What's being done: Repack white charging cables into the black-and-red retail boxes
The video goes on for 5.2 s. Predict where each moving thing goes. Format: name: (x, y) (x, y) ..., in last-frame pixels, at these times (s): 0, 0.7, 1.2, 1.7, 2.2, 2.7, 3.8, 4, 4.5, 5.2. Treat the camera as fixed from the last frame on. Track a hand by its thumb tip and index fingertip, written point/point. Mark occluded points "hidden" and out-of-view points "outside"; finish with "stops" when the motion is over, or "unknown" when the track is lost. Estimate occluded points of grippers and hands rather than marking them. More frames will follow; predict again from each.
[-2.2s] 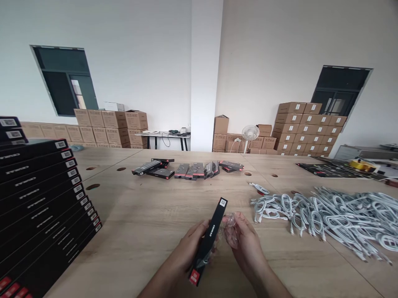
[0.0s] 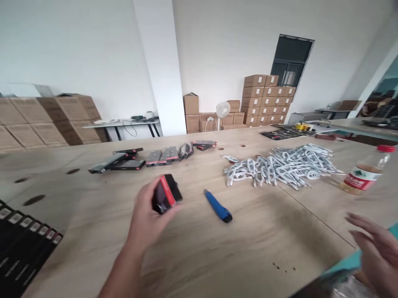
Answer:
black-and-red retail box: (165, 195) (147, 220) (151, 218) (154, 218) (159, 218) (159, 218) (137, 229) (137, 230) (136, 235) (139, 230)
coiled white charging cable: hidden hidden hidden hidden hidden hidden (183, 202) (182, 203) (216, 167) hidden
left hand: (170, 200)/(155, 177) (176, 217)/(181, 195) (180, 222)/(185, 199) (185, 224)/(191, 205) (185, 225)/(194, 202) (188, 227)/(192, 199) (167, 216)/(170, 194) (168, 218)/(172, 196) (171, 222)/(171, 199) (173, 217)/(171, 192)

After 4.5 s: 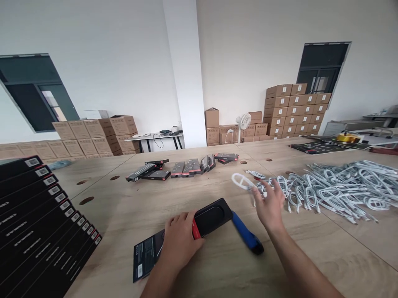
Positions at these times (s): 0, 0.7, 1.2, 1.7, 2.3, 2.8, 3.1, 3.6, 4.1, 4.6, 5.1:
black-and-red retail box: (167, 245) (170, 240) (170, 240) (170, 240) (170, 240) (175, 236) (185, 235) (188, 232) (195, 225) (215, 240) (208, 237)
black inner tray: (213, 216) (215, 211) (215, 210) (216, 209) (216, 210) (203, 215) (209, 219) hidden hidden hidden hidden
left hand: (198, 237)/(198, 212) (201, 232)/(198, 205) (201, 232)/(199, 204) (201, 232)/(199, 204) (201, 231)/(200, 204) (202, 227)/(197, 197) (211, 233)/(208, 199) (212, 232)/(209, 217) (200, 221)/(185, 202) (196, 216)/(199, 213) (194, 226)/(200, 220)
right hand: (251, 187)/(252, 185) (234, 196)/(230, 193) (235, 196)/(230, 193) (235, 196)/(230, 193) (237, 195)/(231, 193) (213, 220)/(206, 208) (214, 217)/(207, 215) (215, 215)/(214, 221) (206, 239)/(207, 217) (222, 219)/(218, 204) (219, 224)/(221, 210)

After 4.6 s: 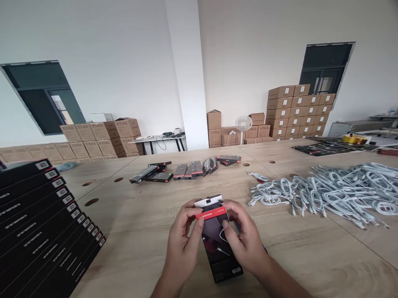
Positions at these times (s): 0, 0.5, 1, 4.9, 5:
black-and-red retail box: (218, 243) (211, 239) (210, 244) hidden hidden
black-and-red retail box: (197, 168) (197, 168) (197, 168) (192, 166) (185, 168)
left hand: (200, 218)/(203, 215) (198, 229)/(204, 222) (195, 234)/(206, 231) (191, 164)/(188, 163) (180, 165)/(178, 166)
right hand: (225, 222)/(222, 206) (222, 227)/(225, 213) (224, 229)/(213, 226) unknown

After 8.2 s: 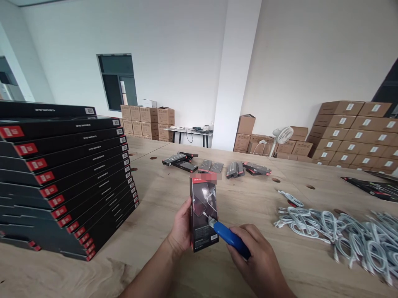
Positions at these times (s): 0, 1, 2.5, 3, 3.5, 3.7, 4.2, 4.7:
black-and-red retail box: (205, 213) (201, 213) (203, 217) (198, 209) (203, 211) (215, 218) (221, 217) (221, 216)
blue utility knife: (229, 237) (233, 236) (236, 229) (236, 229) (249, 234) (244, 241) (247, 236) (246, 236)
left hand: (194, 195)/(212, 201) (191, 193)/(210, 197) (193, 193)/(215, 205) (188, 191)/(206, 195) (200, 203)/(207, 192) (211, 211)/(220, 207) (228, 213)/(224, 208) (223, 217)/(222, 209)
right hand: (234, 241)/(229, 232) (234, 240)/(231, 228) (238, 235)/(235, 225) (239, 235)/(235, 224) (249, 220)/(239, 225) (235, 226)/(233, 233) (231, 233)/(238, 232) (231, 233)/(237, 234)

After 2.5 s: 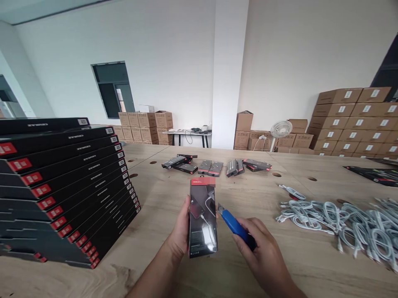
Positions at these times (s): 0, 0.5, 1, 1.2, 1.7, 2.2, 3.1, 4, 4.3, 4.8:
black-and-red retail box: (203, 218) (197, 210) (203, 211) (214, 218) (221, 217) (220, 216) (222, 216) (225, 210) (237, 203) (236, 205)
blue utility knife: (236, 228) (237, 227) (250, 231) (245, 239) (248, 233) (247, 233) (246, 235) (245, 230) (261, 227) (259, 228)
left hand: (192, 195)/(214, 205) (187, 193)/(205, 195) (199, 204)/(206, 192) (210, 212)/(219, 207) (226, 212)/(222, 207) (221, 216)/(221, 209) (213, 206)/(223, 207) (215, 202)/(227, 204) (214, 202)/(223, 197) (215, 204)/(218, 198)
right hand: (238, 233)/(235, 223) (238, 233)/(234, 222) (248, 218)/(239, 223) (234, 224)/(234, 231) (231, 231)/(238, 230) (230, 232)/(238, 232) (232, 229)/(236, 232) (227, 237)/(235, 225) (248, 219)/(253, 219) (248, 220)/(250, 218)

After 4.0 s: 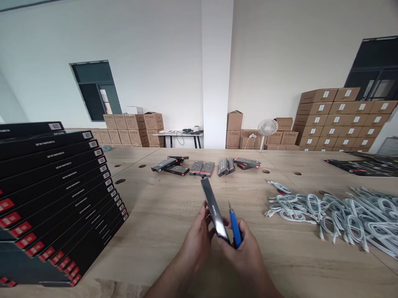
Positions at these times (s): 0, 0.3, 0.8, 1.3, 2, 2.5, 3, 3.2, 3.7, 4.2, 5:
black-and-red retail box: (215, 211) (227, 204) (225, 205) (200, 218) (187, 221) (189, 223) (191, 224) (192, 225) (193, 225) stops
blue utility knife: (235, 229) (250, 225) (248, 227) (232, 231) (219, 243) (215, 247) (215, 247) (215, 246) (216, 246) (219, 244) (221, 241)
left hand: (205, 204)/(217, 205) (203, 204)/(212, 199) (204, 206)/(207, 200) (202, 203)/(209, 205) (164, 205)/(197, 193) (167, 209)/(200, 197) (172, 212)/(204, 208) (175, 212)/(206, 212) (175, 210)/(207, 213) (178, 211)/(208, 205) (177, 202)/(206, 200)
right hand: (217, 238)/(225, 226) (237, 219)/(242, 218) (237, 220)/(239, 218) (216, 238)/(218, 225) (220, 248)/(217, 237) (218, 252)/(211, 242) (217, 251)/(211, 241) (217, 249)/(211, 239) (218, 250)/(212, 241) (219, 246)/(213, 236) (222, 242)/(215, 234)

